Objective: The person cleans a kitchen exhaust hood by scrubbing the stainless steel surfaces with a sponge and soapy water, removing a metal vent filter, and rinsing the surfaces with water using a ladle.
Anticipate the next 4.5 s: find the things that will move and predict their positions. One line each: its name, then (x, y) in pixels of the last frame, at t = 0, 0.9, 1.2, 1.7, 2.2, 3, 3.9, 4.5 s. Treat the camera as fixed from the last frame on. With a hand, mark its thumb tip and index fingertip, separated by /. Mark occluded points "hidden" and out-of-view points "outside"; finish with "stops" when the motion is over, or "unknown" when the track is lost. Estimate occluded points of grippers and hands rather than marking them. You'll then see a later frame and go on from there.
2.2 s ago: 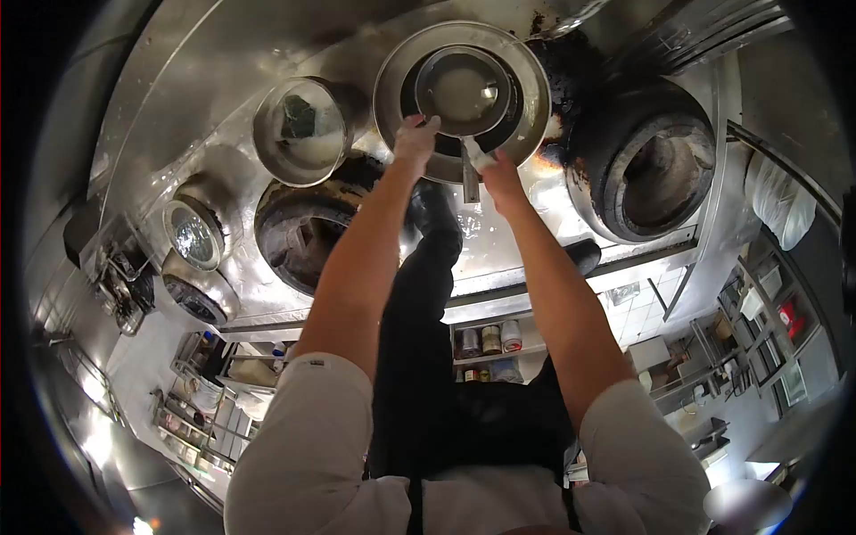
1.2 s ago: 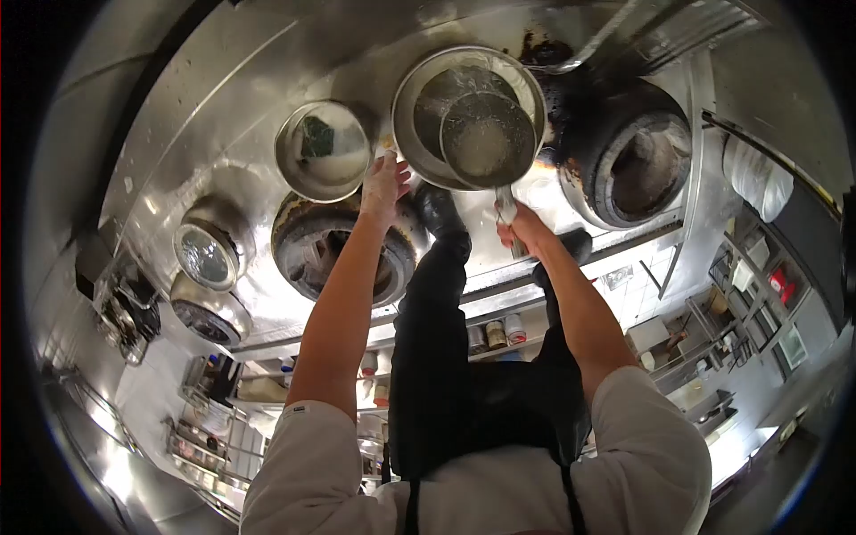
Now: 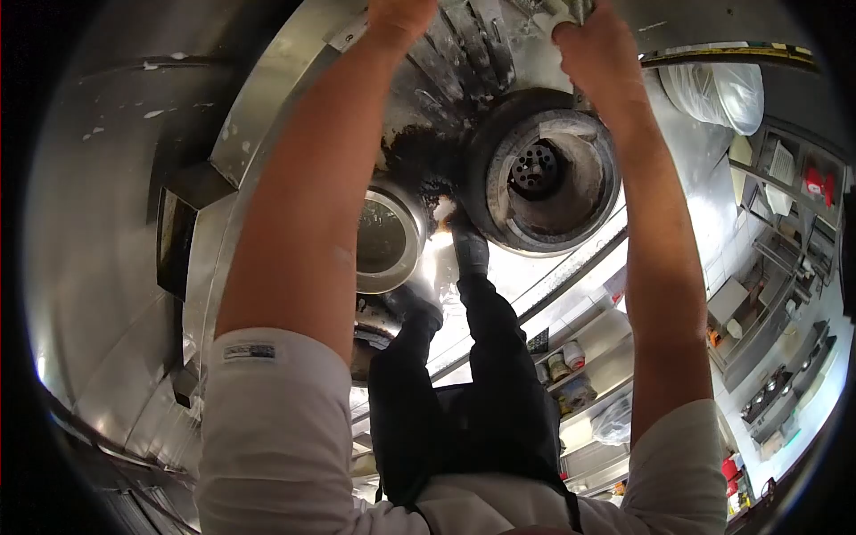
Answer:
metal water ladle: (568, 8) (555, 22) (463, 173) (356, 259) (361, 250) (358, 240) stops
slotted metal vent filter: (455, 60) (455, 60) (455, 60) (455, 60) (455, 60) (455, 60) (424, 35) (515, 20)
left hand: outside (381, 14)/outside (320, 171)/(316, 171) (339, 309)/(328, 292) (323, 354)/(321, 347) (358, 315)/(355, 305) (430, 77)/(432, 91) (458, 10)/(476, 59)
right hand: (562, 47)/(568, 24) (544, 82)/(567, 52) (480, 273)/(494, 249) (377, 313)/(382, 312) (377, 299)/(382, 290) (536, 285)/(550, 263) (693, 288)/(695, 279) (617, 106)/(614, 98)

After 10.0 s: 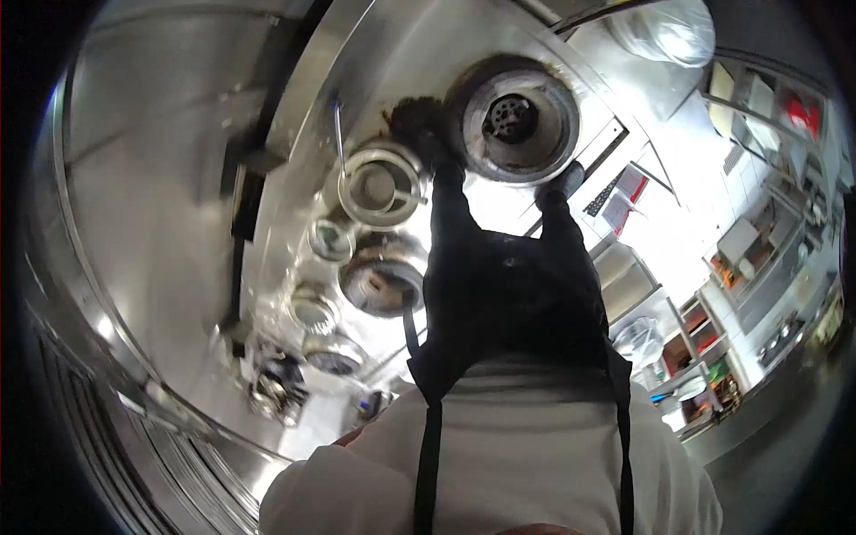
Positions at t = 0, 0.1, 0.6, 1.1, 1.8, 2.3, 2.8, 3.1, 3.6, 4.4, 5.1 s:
steel pot of soapy water: (332, 239) (332, 239) (332, 239) (328, 240) (320, 240) (322, 253) (399, 158) (404, 97) (413, 109) (407, 117) (407, 117)
left hand: (411, 370)/(410, 366) (433, 378)/(432, 375) (393, 251)/(384, 252) (349, 230)/(352, 224) (341, 237)/(341, 247) (335, 281)/(335, 281) (395, 199)/(391, 193) (409, 131)/(405, 129) (412, 141)/(406, 142) (408, 114)/(394, 120) unknown
right hand: (624, 329)/(614, 326) (658, 292)/(649, 290) (627, 174)/(631, 159) (525, 155)/(529, 147) (503, 145)/(507, 143) (545, 154)/(546, 144) (610, 143)/(603, 141) (609, 146)/(604, 142) (583, 143)/(574, 135) (570, 106)/(562, 104) (677, 129)/(671, 123)

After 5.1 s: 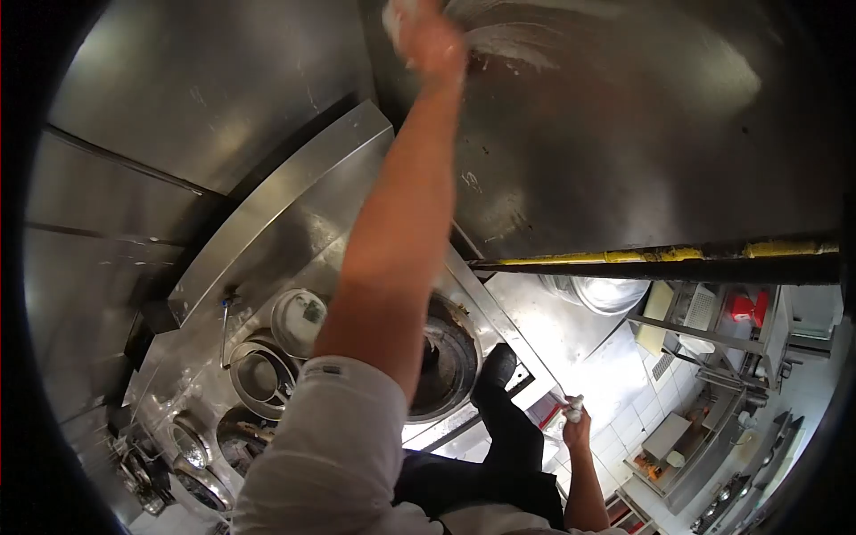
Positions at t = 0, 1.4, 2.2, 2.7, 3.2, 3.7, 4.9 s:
blue-green scrub sponge: (401, 21) outside (455, 171) (485, 200) (533, 193) (533, 226) (398, 242)
left hand: (464, 17)/(468, 19) (426, 0)/outside (464, 152)/(457, 152) (500, 188)/(489, 186) (549, 212)/(514, 173) (540, 237)/(528, 211) (398, 244)/(396, 231)
right hand: (569, 407)/(564, 399) (609, 421)/(613, 403) (603, 418)/(602, 405) (504, 376)/(514, 357) (471, 361)/(476, 344) (495, 350)/(500, 333) (485, 362)/(491, 346)

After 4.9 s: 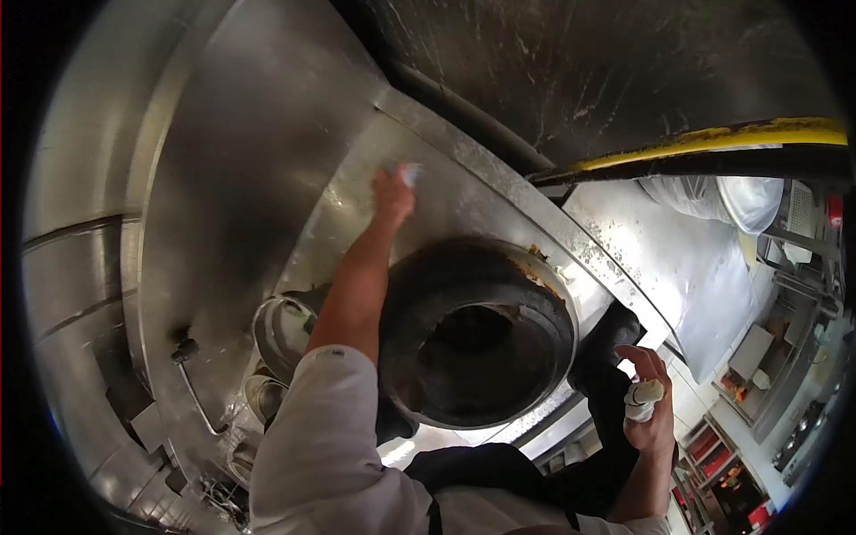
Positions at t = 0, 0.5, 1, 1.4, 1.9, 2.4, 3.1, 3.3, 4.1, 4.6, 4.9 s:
blue-green scrub sponge: (408, 175) (479, 70) (623, 19) (565, 119) (627, 36) (584, 14) (550, 105) (543, 121) (444, 206) (344, 299) (282, 346)
left hand: (408, 178)/(400, 159) (494, 39)/(470, 27) (683, 69)/(602, 7) (582, 104)/(547, 95) (668, 82)/(585, 29) (677, 72)/(595, 24) (478, 48)/(465, 45) (564, 101)/(522, 101) (513, 32)/(462, 28) (347, 319)/(320, 273) (284, 356)/(281, 350)
right hand: (624, 396)/(627, 349) (665, 401)/(669, 347) (678, 387)/(676, 335) (694, 392)/(675, 342) (687, 372)/(677, 330) (660, 343)/(638, 322) (667, 311)/(633, 301) (657, 301)/(625, 294) (649, 288)/(616, 289) (564, 331)/(514, 295) (465, 525)/(472, 473)

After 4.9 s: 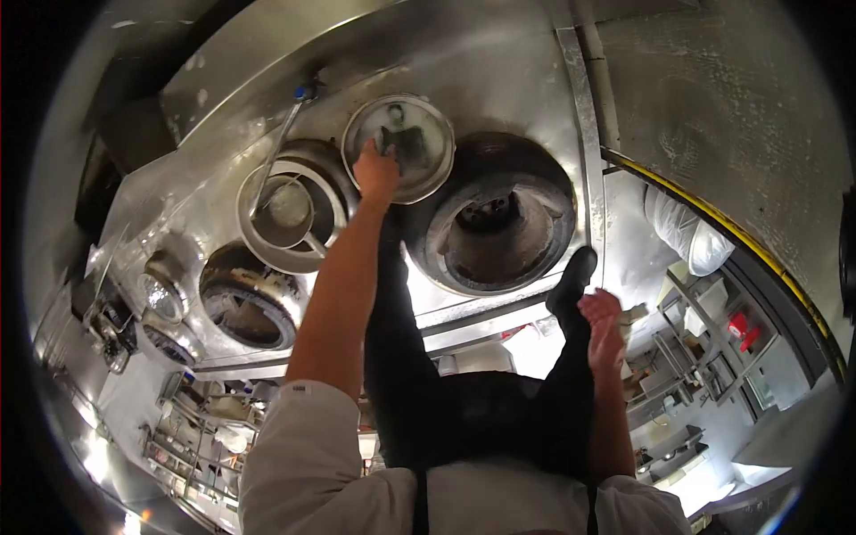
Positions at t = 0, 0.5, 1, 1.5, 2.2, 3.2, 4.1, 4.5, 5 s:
blue-green scrub sponge: (389, 142) (381, 118) (540, 32) (732, 1) (650, 63) (763, 85) hidden hidden hidden
left hand: (387, 152)/(379, 145) (399, 131)/(396, 116) unknown
right hand: (616, 313)/(599, 290) (596, 250)/(583, 243) (650, 258)/(635, 252) (676, 252)/(661, 248) (667, 255)/(657, 246) (624, 266)/(620, 256) (677, 262)/(671, 259) (660, 301)/(655, 292) (609, 230)/(607, 217)

